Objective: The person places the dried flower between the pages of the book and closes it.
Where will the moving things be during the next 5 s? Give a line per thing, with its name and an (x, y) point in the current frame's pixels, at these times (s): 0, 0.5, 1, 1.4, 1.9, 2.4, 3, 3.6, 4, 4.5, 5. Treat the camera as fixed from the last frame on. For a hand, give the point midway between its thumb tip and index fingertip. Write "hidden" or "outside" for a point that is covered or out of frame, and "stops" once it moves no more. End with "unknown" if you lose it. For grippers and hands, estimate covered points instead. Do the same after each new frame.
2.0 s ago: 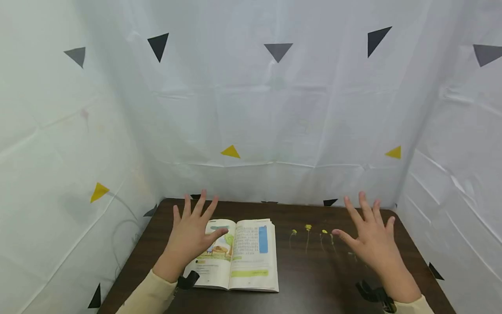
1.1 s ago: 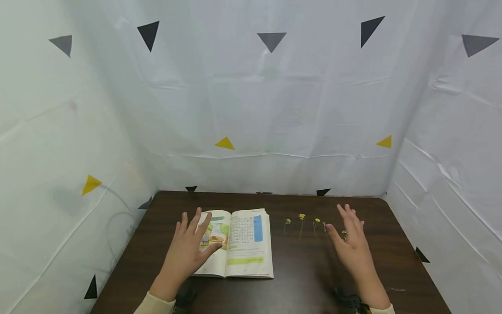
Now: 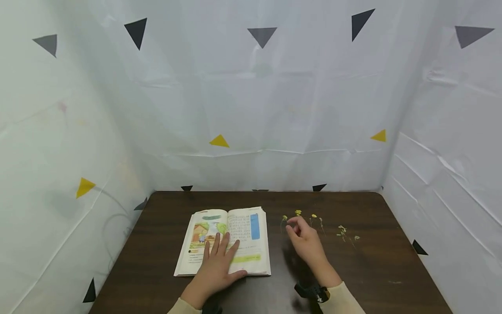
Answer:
small dried yellow flower: (283, 222) (283, 222) (284, 221) (284, 220) (281, 224) (280, 228) (277, 230) (284, 225) (277, 228) (277, 227) (250, 226)
right hand: (287, 222) (283, 227) (279, 230) (280, 230) (280, 232) (283, 235) (286, 238) (289, 235) (287, 238) (283, 235) (257, 232)

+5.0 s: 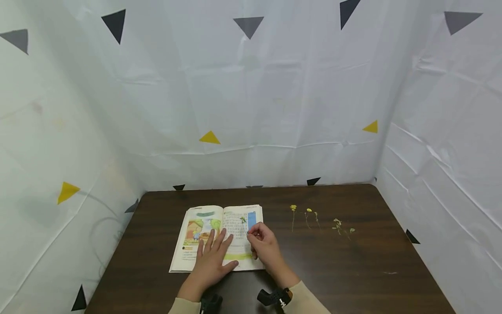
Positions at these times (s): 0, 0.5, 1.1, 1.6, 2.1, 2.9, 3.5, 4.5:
small dried yellow flower: (245, 224) (236, 223) (230, 228) (229, 228) (229, 227) (223, 227) stops
left hand: (238, 245) (236, 242) (228, 241) (231, 241) (231, 240) (230, 241) (230, 242) (236, 244)
right hand: (251, 230) (240, 230) (233, 234) (231, 235) (233, 233) (233, 233) (243, 246) (257, 251)

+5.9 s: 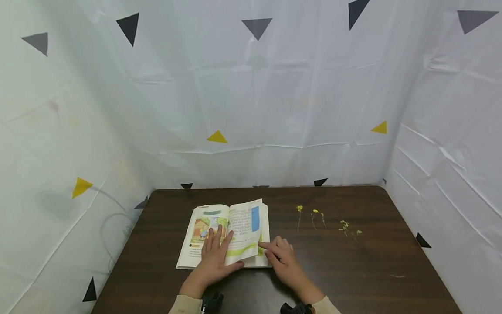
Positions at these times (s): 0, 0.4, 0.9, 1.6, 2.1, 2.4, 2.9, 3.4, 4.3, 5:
left hand: (241, 242) (237, 241) (225, 237) (208, 237) (200, 231) (219, 231) (242, 241) (245, 244) unknown
right hand: (261, 245) (259, 250) (259, 250) (260, 249) (260, 250) (259, 250) (259, 249) (260, 249) (260, 249) (298, 229)

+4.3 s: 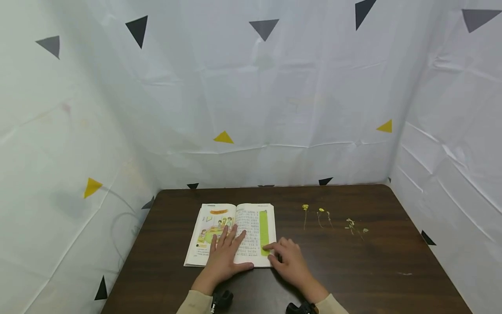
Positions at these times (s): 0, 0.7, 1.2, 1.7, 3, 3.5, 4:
right hand: (267, 248) (305, 227) (304, 222) stops

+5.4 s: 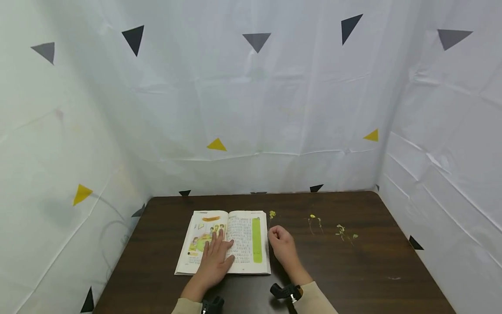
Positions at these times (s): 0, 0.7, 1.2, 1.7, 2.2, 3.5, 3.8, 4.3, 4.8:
long-stemmed dried yellow flower: (271, 219) (244, 222) (239, 225) (233, 230) (231, 227) stops
right hand: (269, 231) (242, 233) (240, 235) (238, 234) (234, 235) (247, 244) (255, 249) (262, 256) (262, 256)

